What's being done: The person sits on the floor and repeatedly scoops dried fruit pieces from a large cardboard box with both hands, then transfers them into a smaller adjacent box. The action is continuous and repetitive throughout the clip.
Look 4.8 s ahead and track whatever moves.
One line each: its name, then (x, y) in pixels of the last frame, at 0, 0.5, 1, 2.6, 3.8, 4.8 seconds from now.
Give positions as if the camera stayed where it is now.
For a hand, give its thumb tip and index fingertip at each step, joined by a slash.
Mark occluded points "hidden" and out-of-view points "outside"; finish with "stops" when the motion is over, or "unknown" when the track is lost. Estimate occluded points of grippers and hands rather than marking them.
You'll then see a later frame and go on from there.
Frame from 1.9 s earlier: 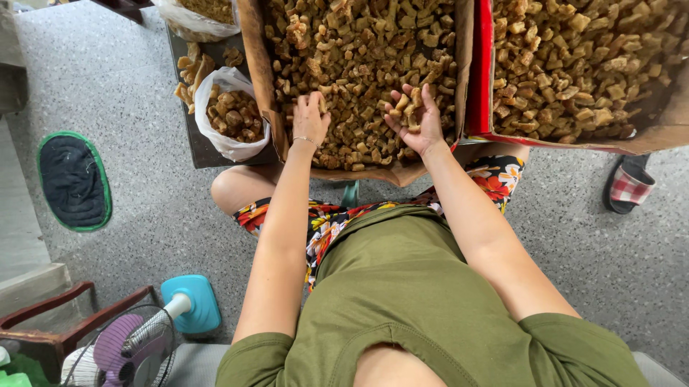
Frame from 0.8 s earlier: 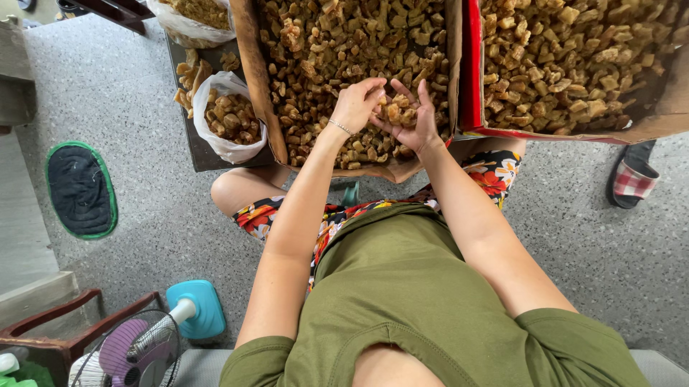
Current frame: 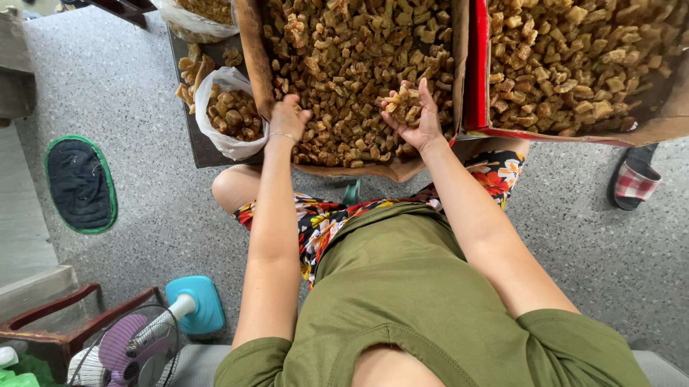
left hand: (311, 112)/(298, 99) (325, 107)/(328, 92) (388, 122)/(398, 86) (395, 88)/(406, 72) (323, 116)/(302, 90) (348, 127)/(328, 98)
right hand: (427, 78)/(405, 83) (429, 78)/(401, 75) (427, 79)/(399, 77) (420, 75)/(391, 84) outside (380, 139)/(368, 116)

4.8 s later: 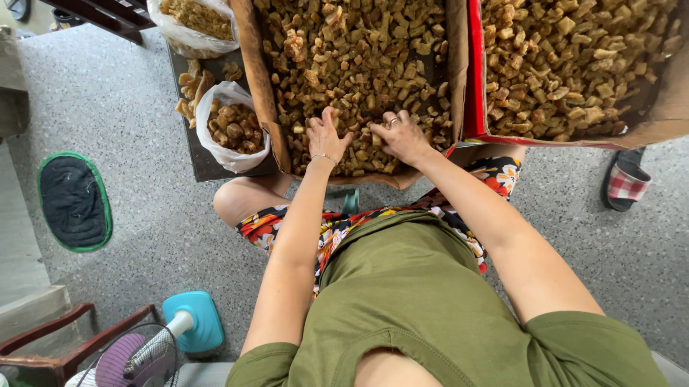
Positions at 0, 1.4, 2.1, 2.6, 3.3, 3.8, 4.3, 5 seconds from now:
handful of dried fruit pieces: hidden (398, 116) (398, 119) (468, 72) hidden hidden hidden hidden
left hand: (351, 136)/(330, 108) (366, 111)/(378, 84) (343, 121)/(339, 108) (378, 146)/(376, 109) (367, 151)/(363, 127) (357, 144)/(351, 127) (330, 102)/(338, 115) (389, 95)/(394, 88)
right hand: (383, 147)/(371, 125) (413, 101)/(391, 90) (412, 100)/(391, 91) (507, 48)/(474, 48) (416, 61)/(417, 41) (379, 135)/(382, 111) (394, 95)/(389, 86) (416, 91)/(391, 93)

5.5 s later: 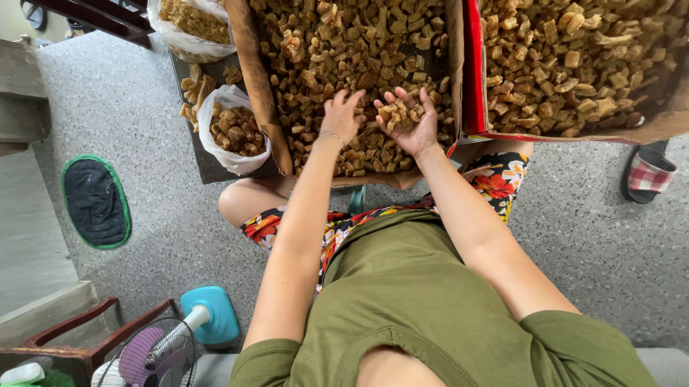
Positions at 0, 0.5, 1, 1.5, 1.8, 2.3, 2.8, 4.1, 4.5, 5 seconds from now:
handful of dried fruit pieces: (401, 113) (402, 114) (393, 118) (394, 118) (394, 119) (394, 118) (568, 24) hidden hidden hidden
left hand: (363, 120)/(363, 93) (345, 123)/(341, 103) (367, 108)/(369, 85) (371, 116)/(386, 83) (373, 110)/(381, 75) (331, 134)/(329, 112) (340, 128)/(340, 109) (340, 131)/(347, 114) (375, 113)/(379, 97) (363, 118)/(374, 103)
right hand: (424, 88)/(401, 90) (423, 88)/(400, 87) (420, 88)/(387, 91) (418, 89)/(386, 89) (409, 91)/(383, 91) (403, 97)/(392, 97) outside (397, 101)/(394, 91) (421, 90)/(402, 86) (441, 82)/(416, 83)

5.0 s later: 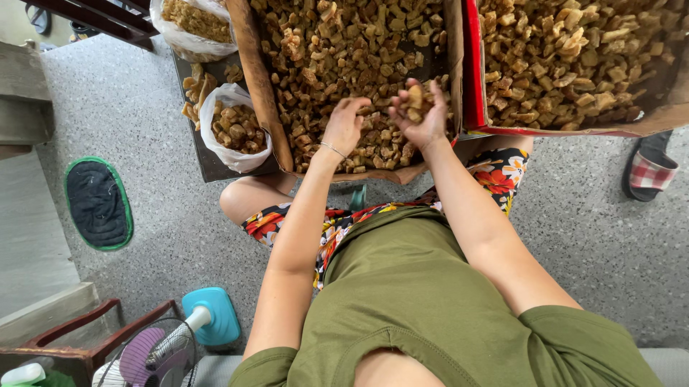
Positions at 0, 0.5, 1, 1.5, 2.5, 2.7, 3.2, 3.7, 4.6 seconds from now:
handful of dried fruit pieces: (415, 102) (414, 99) (417, 100) (398, 116) (403, 105) (396, 109) (398, 112) (398, 112) hidden
left hand: (359, 117)/(369, 101) (394, 159)/(404, 137) (360, 130)/(356, 112) (381, 115)/(384, 98) (355, 127)/(360, 109) (344, 119)/(343, 107) (385, 108)/(392, 90) (357, 136)/(353, 118) (373, 151)/(366, 125)
right hand: (436, 80)/(411, 81) (426, 88)/(419, 79) (429, 81)/(417, 86) (422, 81)/(388, 84) (414, 89)/(405, 80) (418, 84)/(396, 82) (422, 83)/(387, 86) (421, 84)/(395, 85) unknown

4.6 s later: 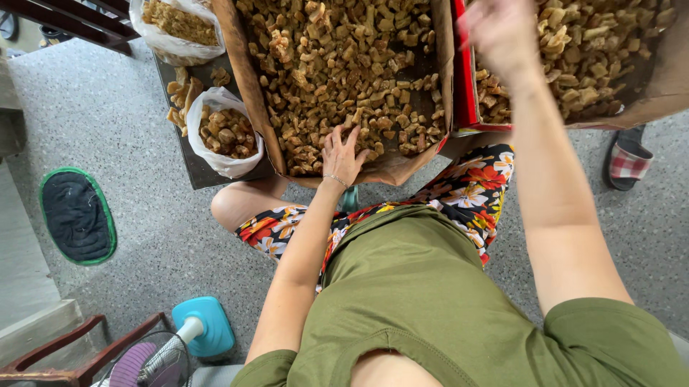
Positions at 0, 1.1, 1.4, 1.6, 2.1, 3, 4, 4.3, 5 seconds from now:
handful of dried fruit pieces: hidden hidden hidden hidden hidden (384, 108) (402, 110) (395, 110) (393, 113)
left hand: (366, 153)/(357, 127) (390, 162)/(395, 138) (375, 148)/(377, 127) (356, 129)/(354, 115) (356, 142)/(347, 115) (327, 112)/(328, 102) (359, 130)/(366, 113) (338, 113)/(339, 110) (377, 107)/(388, 79)

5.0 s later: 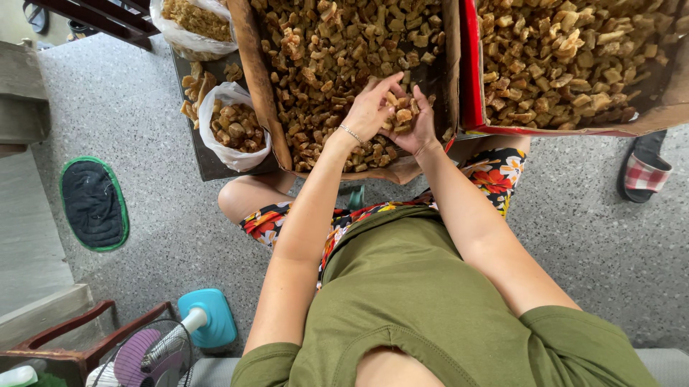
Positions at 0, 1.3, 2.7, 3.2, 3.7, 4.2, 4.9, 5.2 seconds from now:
left hand: (384, 104)/(397, 77) (368, 115)/(378, 101) (378, 126)/(372, 89) (327, 123)/(331, 109) (361, 151)/(359, 133) (346, 117)/(351, 102) (358, 105)/(367, 76) (357, 113)/(366, 94)
right hand: (417, 86)/(391, 82) (411, 90)/(386, 84) outside (404, 100)/(415, 70) (379, 133)/(375, 107) (411, 91)/(392, 81) (412, 85)/(384, 89) (420, 84)/(401, 85)

